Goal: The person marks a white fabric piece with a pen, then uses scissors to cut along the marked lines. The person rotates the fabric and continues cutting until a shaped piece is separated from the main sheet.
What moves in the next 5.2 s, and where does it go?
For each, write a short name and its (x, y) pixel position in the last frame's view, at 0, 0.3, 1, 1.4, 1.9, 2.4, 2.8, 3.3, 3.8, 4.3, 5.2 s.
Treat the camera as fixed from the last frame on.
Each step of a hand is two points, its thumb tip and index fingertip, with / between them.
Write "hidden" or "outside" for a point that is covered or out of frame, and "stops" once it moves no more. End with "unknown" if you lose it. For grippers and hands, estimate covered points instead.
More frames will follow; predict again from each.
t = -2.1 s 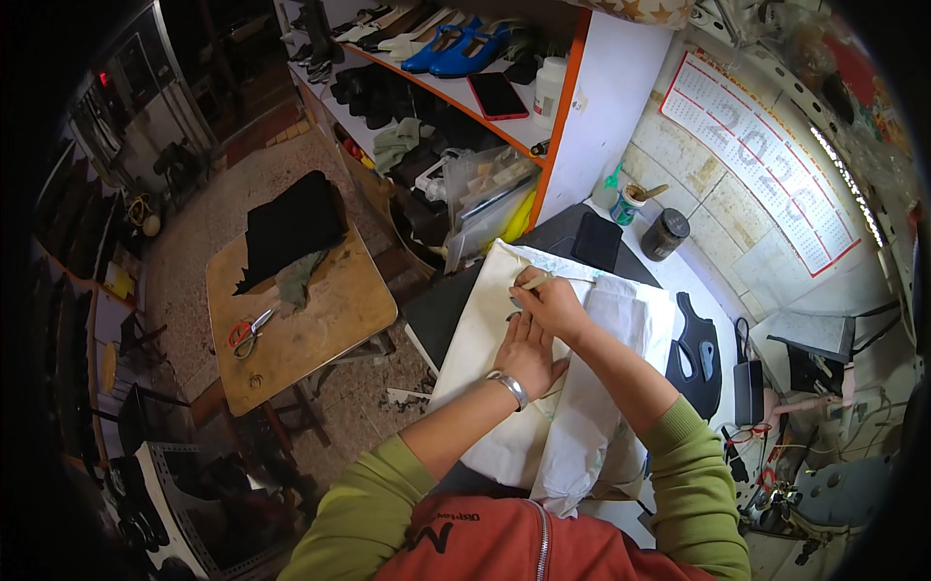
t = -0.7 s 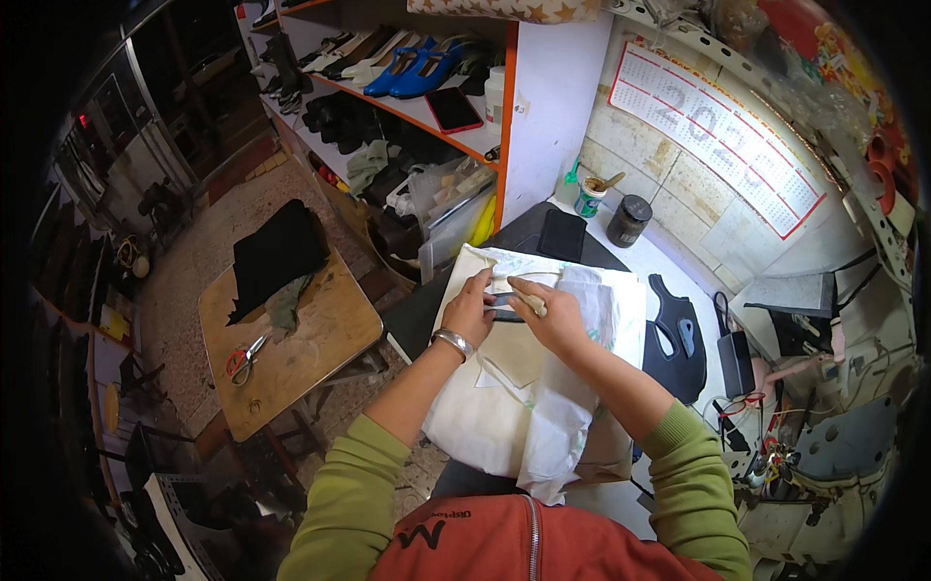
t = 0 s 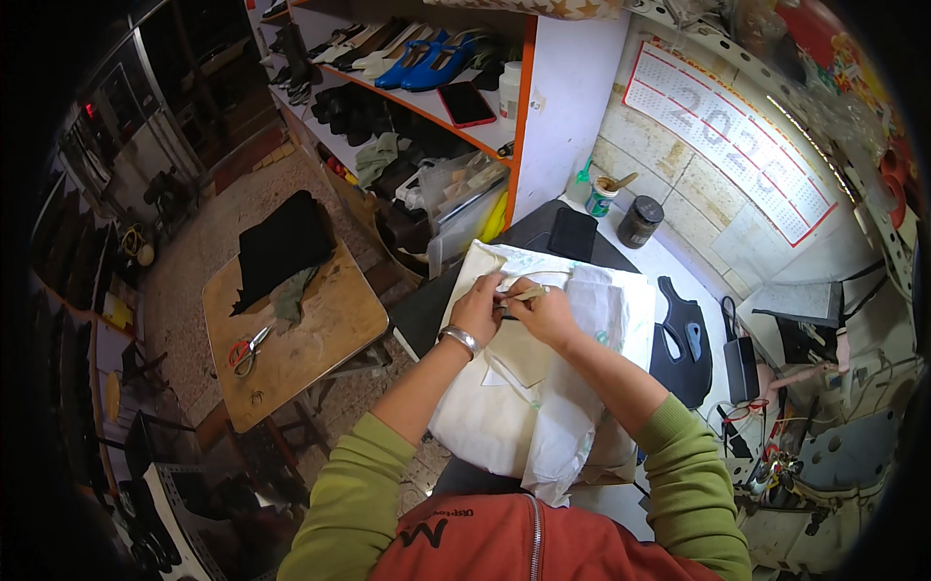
cream marking pen: (525, 295) (532, 288) (543, 279) (566, 277) (566, 366) (563, 375) (560, 385) (556, 380) (560, 377) (557, 372) (541, 298)
blue-grey U-shaped template: (508, 309) (514, 308) (525, 306) (526, 305) (516, 299) (526, 347) (523, 337) (528, 332) (517, 333) (516, 331) (501, 327)
left hand: (497, 309)/(501, 278) (499, 307)/(509, 292) (518, 306)/(511, 303) (516, 314)/(513, 303) (505, 317)/(506, 313) (520, 378)/(525, 367) (534, 387)/(531, 353) (538, 372)/(536, 342) (539, 384)/(531, 341) stops
right hand: (508, 301)/(512, 295) (519, 293)/(525, 292) (529, 291)/(538, 293) (538, 283)/(540, 282) (552, 360)/(552, 331) (552, 365)/(548, 338) (555, 373)/(547, 349) (553, 373)/(544, 344) (551, 372)/(545, 341) (549, 369)/(543, 338) (516, 309)/(515, 308)

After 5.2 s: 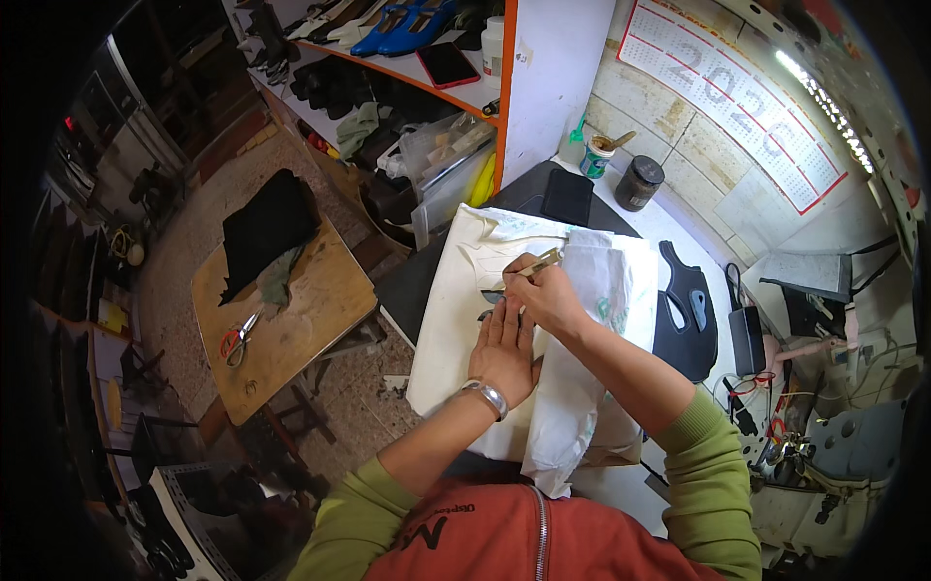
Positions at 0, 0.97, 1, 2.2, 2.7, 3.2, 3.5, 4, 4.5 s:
cream marking pen: (535, 266) (526, 268) (526, 267) (560, 283) (561, 305) (570, 277) (519, 272) (501, 272) (502, 271)
right hand: (509, 279)/(508, 278) (504, 281)/(502, 278) (506, 280)/(505, 277) (545, 293)/(548, 290) (545, 314)/(550, 311) (543, 287)/(542, 287) (503, 291)/(504, 290) (486, 288)/(500, 291) (487, 288)/(496, 287)

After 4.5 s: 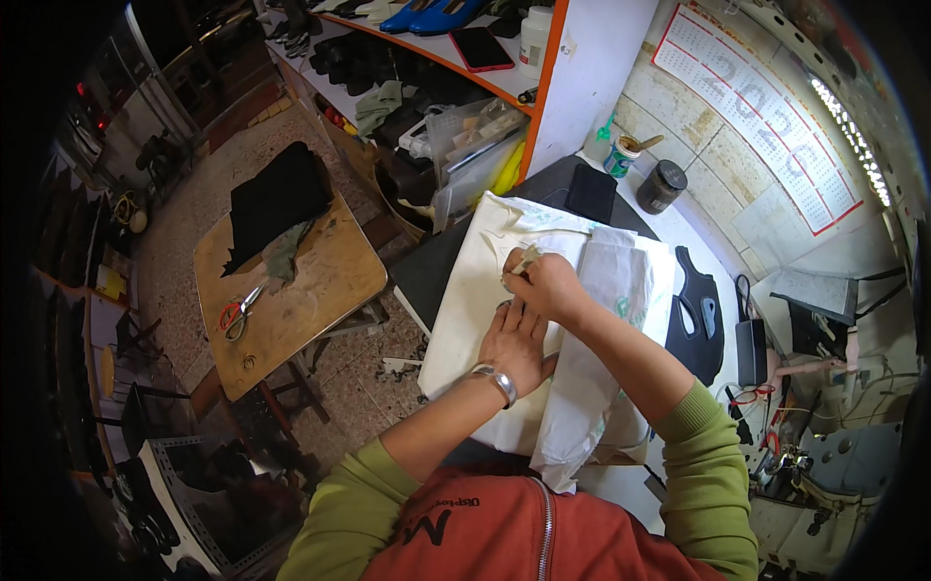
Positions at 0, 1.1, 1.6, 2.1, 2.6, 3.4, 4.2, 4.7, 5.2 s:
cream marking pen: (524, 261) (555, 315) (543, 286) (542, 296) (564, 280) (563, 290) (530, 284) (574, 295) (540, 308)
blue-grey U-shaped template: (505, 302) (526, 298) (516, 300) (515, 298) (531, 301) (529, 301) (528, 300) (527, 299) (526, 287)
left hand: (552, 359)/(540, 305) (509, 308)/(520, 265) (509, 307)/(513, 258) (509, 306)/(516, 264) (512, 308)/(527, 289) (512, 306)/(527, 287) (507, 308)/(516, 260) (506, 310)/(514, 290) (495, 301)/(512, 297)
right hand: (507, 278)/(516, 277) (551, 303)/(545, 288) (521, 293)/(528, 287) (528, 298)/(534, 293) (547, 287)/(555, 284) (545, 296)/(550, 294) (509, 298)/(509, 292) (547, 296)/(544, 290) (524, 314)/(523, 304)

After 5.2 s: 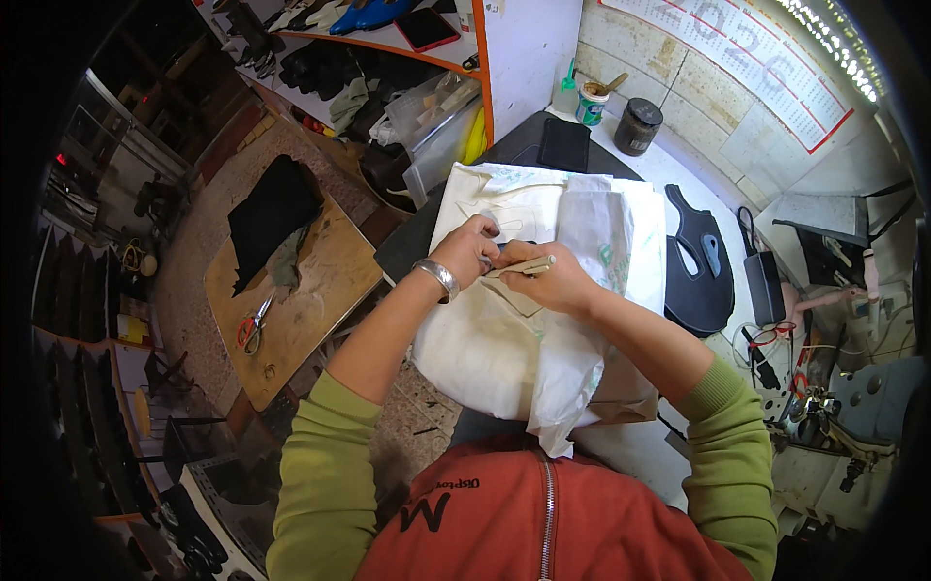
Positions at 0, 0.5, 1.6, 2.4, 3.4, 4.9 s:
cream marking pen: (522, 267) (520, 269) (576, 230) (579, 237) (563, 245) (519, 236)
blue-grey U-shaped template: (512, 250) (516, 249) (519, 259) (534, 257) (534, 258) (509, 258)
left hand: (483, 269)/(499, 262) (490, 270)/(497, 262) (485, 270)/(504, 268) (522, 269)/(523, 257) (522, 268)/(528, 254) (540, 312)/(540, 290)
right hand: (507, 276)/(505, 267) (502, 281)/(499, 272) (550, 244)/(551, 242) (548, 243)/(545, 233) (547, 259)/(550, 258) (497, 257)/(502, 252)

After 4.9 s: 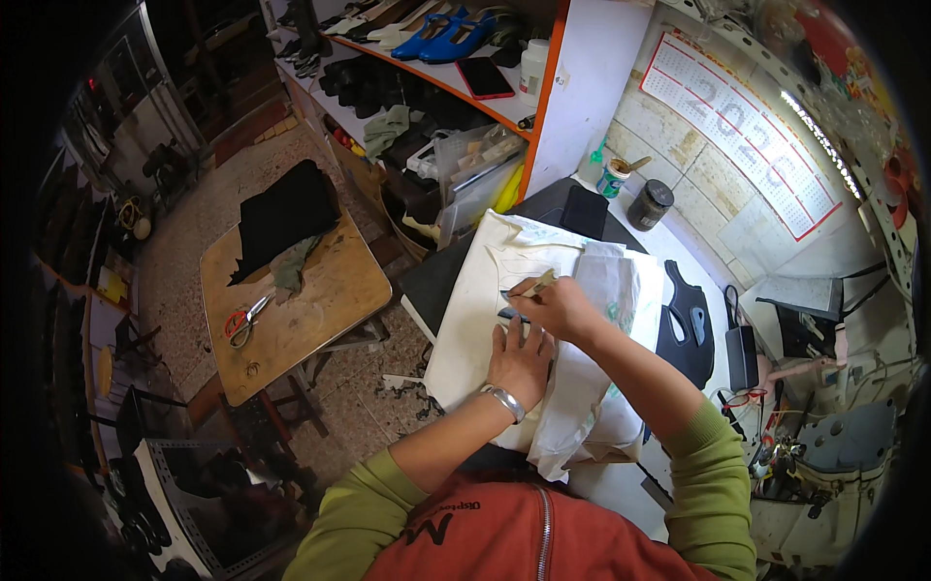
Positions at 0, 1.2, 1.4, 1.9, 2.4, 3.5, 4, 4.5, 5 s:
cream marking pen: (535, 286) (547, 311) (547, 309) (717, 337) (708, 397) (667, 431) stops
blue-grey U-shaped template: (511, 306) (520, 307) (524, 311) (701, 327) (693, 383) (696, 393) stops
left hand: (543, 357)/(545, 337) (542, 359)/(544, 339) (544, 359)/(548, 343) outside outside (423, 344)/(434, 329) (463, 357)/(467, 348) (320, 354)/(316, 353) (298, 343)/(308, 334)
right hand: (517, 301)/(520, 298) (553, 306)/(541, 285) (551, 304)/(541, 286) (697, 336)/(707, 313) (705, 395)/(715, 380) (762, 458)/(763, 456) (735, 485)/(735, 479) (777, 484)/(774, 472) (769, 472)/(760, 448)

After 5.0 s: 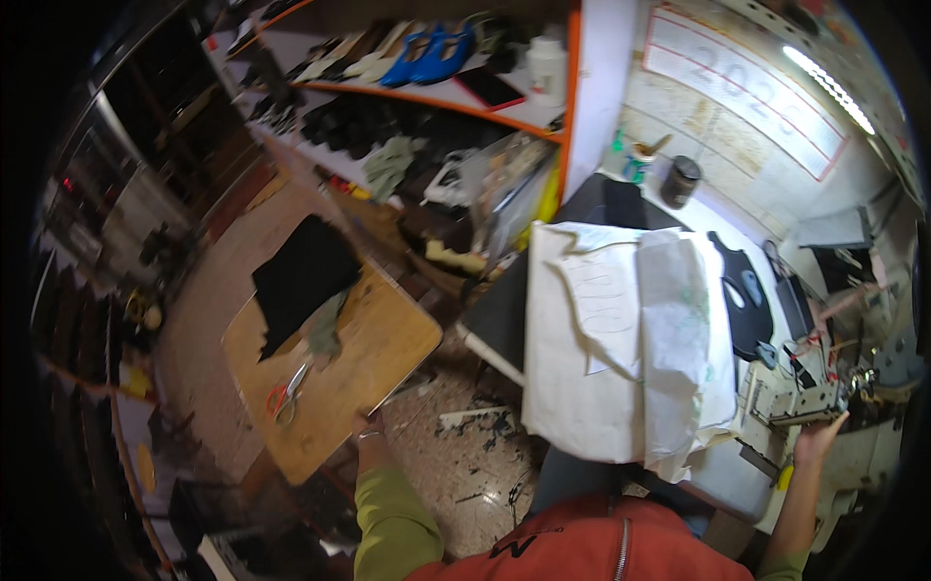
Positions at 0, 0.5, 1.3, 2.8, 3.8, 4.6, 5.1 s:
red-handled scissors: (288, 395) (288, 395) (288, 395) (666, 340) (691, 393) (784, 378) (766, 388)
small wooden table: (332, 356) (380, 352) (399, 360) (430, 383) stops
thin white fabric strip: hidden hidden hidden hidden (628, 439) (680, 378) (658, 409)
left hand: (351, 402)/(359, 390) (437, 377)/(443, 374) (370, 479)/(370, 492) (621, 398)/(600, 358) (637, 378)/(637, 374) (654, 389)/(661, 367) (633, 402)/(637, 391)

